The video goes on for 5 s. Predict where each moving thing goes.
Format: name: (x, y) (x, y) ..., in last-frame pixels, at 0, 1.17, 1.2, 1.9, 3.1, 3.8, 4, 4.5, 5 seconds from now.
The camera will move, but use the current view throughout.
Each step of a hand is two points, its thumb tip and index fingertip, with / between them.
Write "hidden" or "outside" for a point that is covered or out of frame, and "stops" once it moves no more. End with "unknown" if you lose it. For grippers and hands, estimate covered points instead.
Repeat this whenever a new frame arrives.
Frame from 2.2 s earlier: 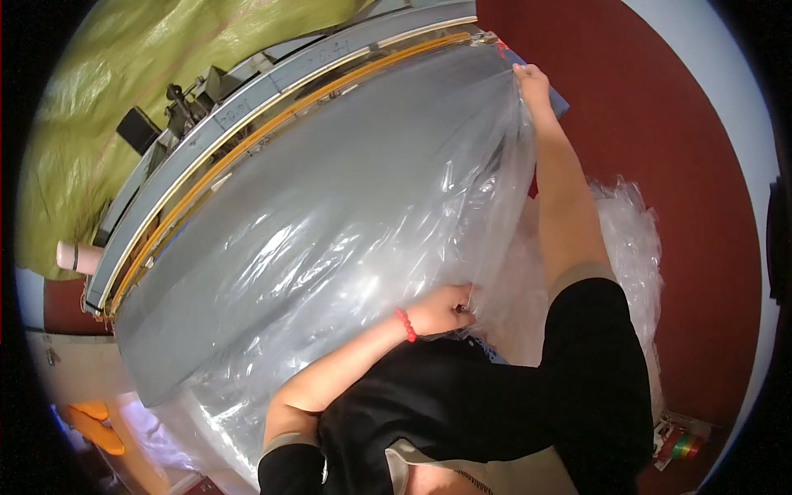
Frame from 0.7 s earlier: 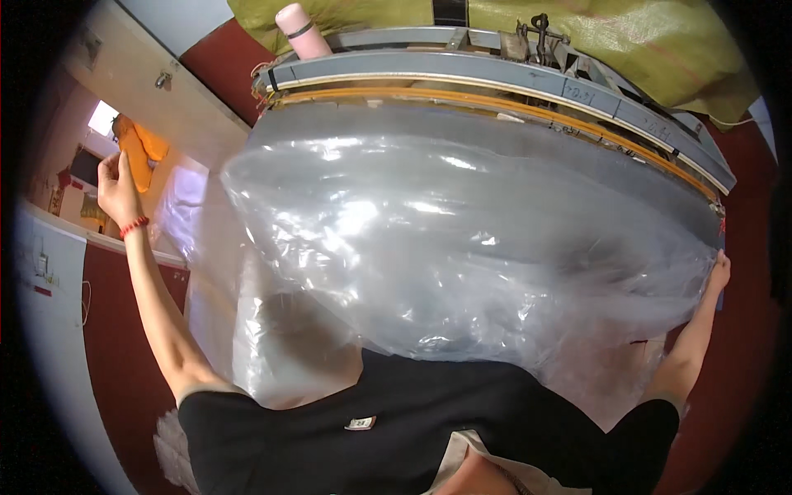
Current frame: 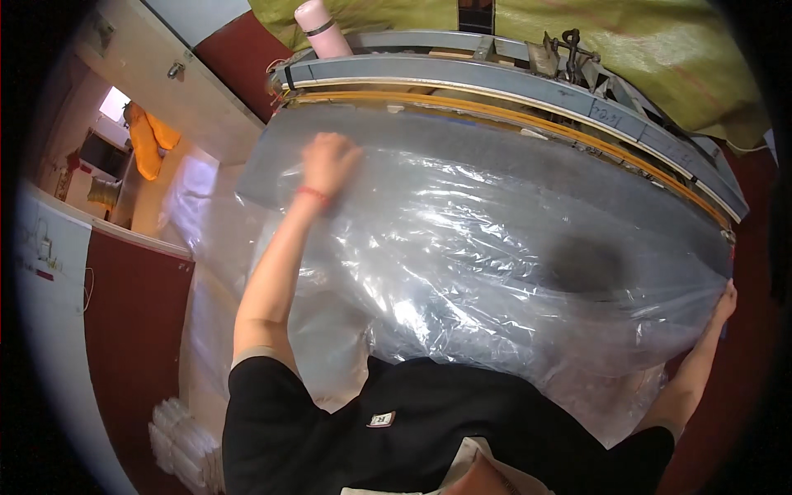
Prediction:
large clear plastic sheet: (476, 266) (553, 232) (554, 231) (547, 230) (491, 290) (553, 276) (577, 285) (584, 291) (515, 317)
left hand: (358, 153)/(350, 144) (325, 96)/(326, 103) (323, 96)/(324, 103) (330, 101)/(332, 99) (293, 265)/(295, 260) (295, 132)/(286, 123) (294, 113)/(284, 110) (625, 337)/(645, 309) (375, 404)/(390, 376)
right hand: (731, 281)/(731, 283) (719, 213)/(717, 219) (718, 212)/(716, 219) (728, 221)/(725, 225) (717, 263)/(718, 266) (729, 306)/(729, 312) (731, 313)/(730, 314) (728, 297)/(728, 300) (730, 300)/(729, 301)

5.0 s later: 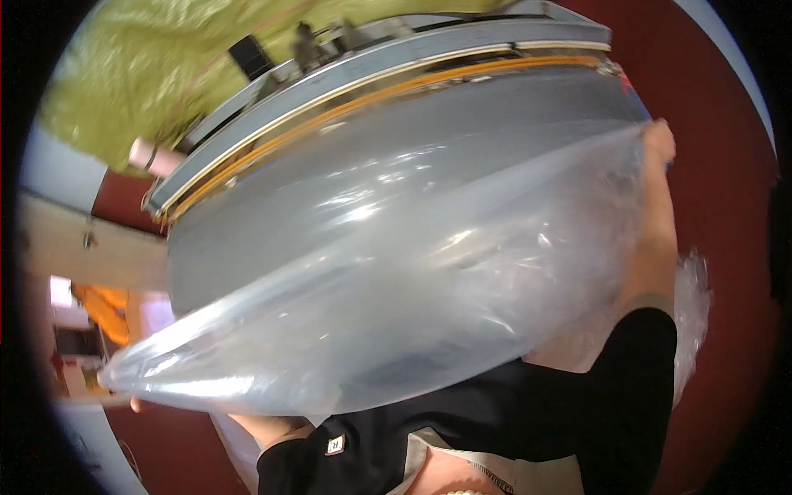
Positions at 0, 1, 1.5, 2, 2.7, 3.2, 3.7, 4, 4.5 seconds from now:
large clear plastic sheet: (408, 291) (322, 275) (365, 267) (380, 264) (396, 211) (397, 195) (366, 219) (321, 246) (311, 290)
left hand: (347, 425)/(344, 395) (143, 272)/(139, 258) (234, 266)/(223, 245) (227, 223)/(221, 219) (182, 222)/(184, 224) (177, 218)/(179, 221) (175, 228)/(174, 227) (169, 254)/(169, 251) (188, 323)/(187, 311)
right hand: (657, 125)/(658, 126) (658, 123)/(664, 127) (657, 119)/(663, 126) (683, 134)/(678, 134) (610, 67)/(614, 70) (611, 65)/(615, 67) (618, 64)/(621, 68) (624, 37)/(632, 29) (227, 247)/(234, 238)

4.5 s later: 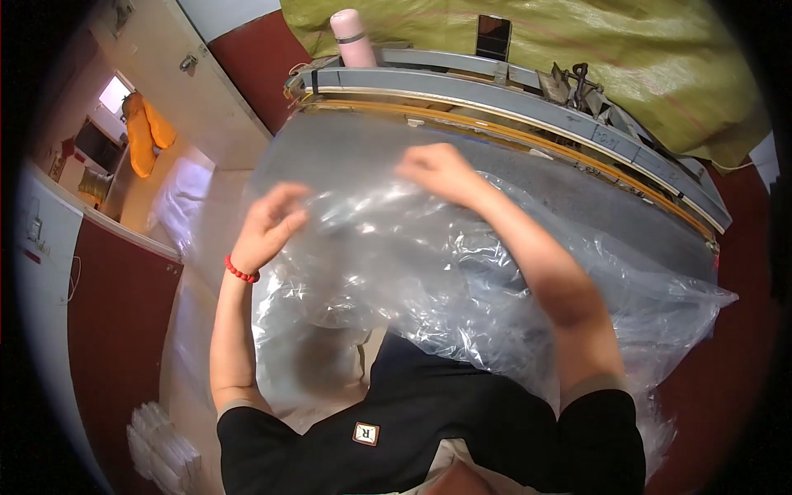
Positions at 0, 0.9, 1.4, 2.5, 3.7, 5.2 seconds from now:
large clear plastic sheet: (470, 272) (532, 318) (533, 334) (538, 300) (572, 281) (523, 286)
left hand: (305, 216)/(308, 203) (245, 211)/(247, 211) (332, 336)/(337, 331) (492, 167)/(496, 165) (444, 171)/(463, 160) (445, 214)/(439, 189)
right hand: (403, 176)/(410, 174) (708, 293)/(707, 295) (711, 296)/(711, 297) stops

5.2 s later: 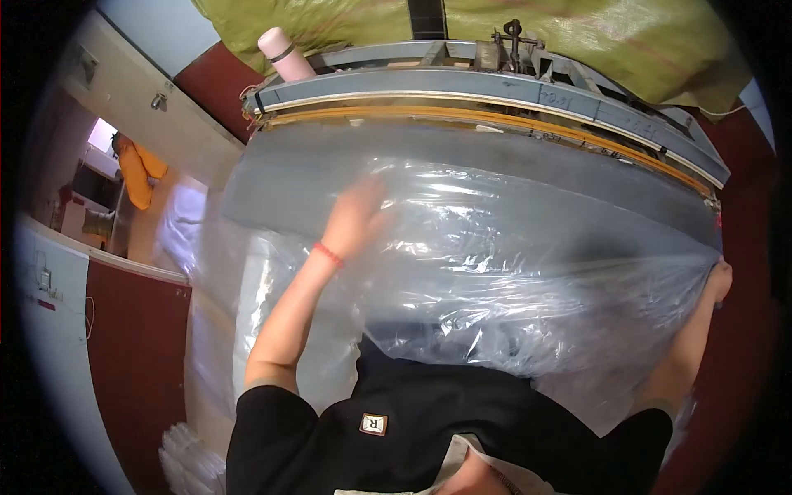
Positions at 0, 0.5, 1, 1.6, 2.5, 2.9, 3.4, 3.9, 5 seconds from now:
large clear plastic sheet: (495, 272) (506, 269) (501, 230) (497, 230) (475, 295) (445, 295) (428, 233) (441, 252) (540, 295)
left hand: (392, 210)/(384, 186) (359, 150)/(355, 151) (298, 117)/(299, 124) (282, 118)/(293, 125) (382, 184)/(370, 172) (366, 184)/(352, 166) (330, 210)/(327, 193) (303, 180)/(289, 163) (499, 357)/(505, 348)
right hand: (721, 256)/(723, 264) (751, 270)/(746, 270) (689, 175)/(690, 182) (698, 182)/(699, 187) (510, 150)/(508, 115) (395, 180)/(388, 177) (624, 142)/(614, 139) (718, 256)/(719, 262) (716, 249)/(716, 255)

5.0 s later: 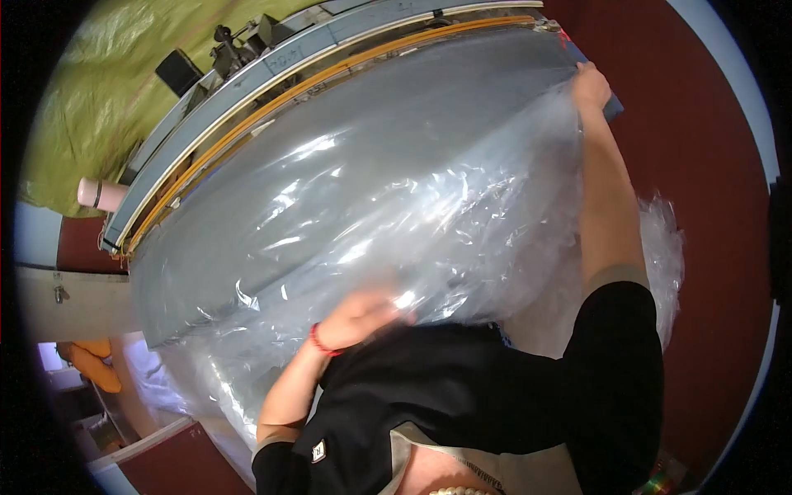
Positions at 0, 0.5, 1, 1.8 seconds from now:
large clear plastic sheet: (408, 229) (375, 266) (310, 266) (296, 267)
left hand: (397, 315)/(400, 303) (314, 408)/(309, 381) (212, 364)/(201, 354) (187, 314)/(194, 294)

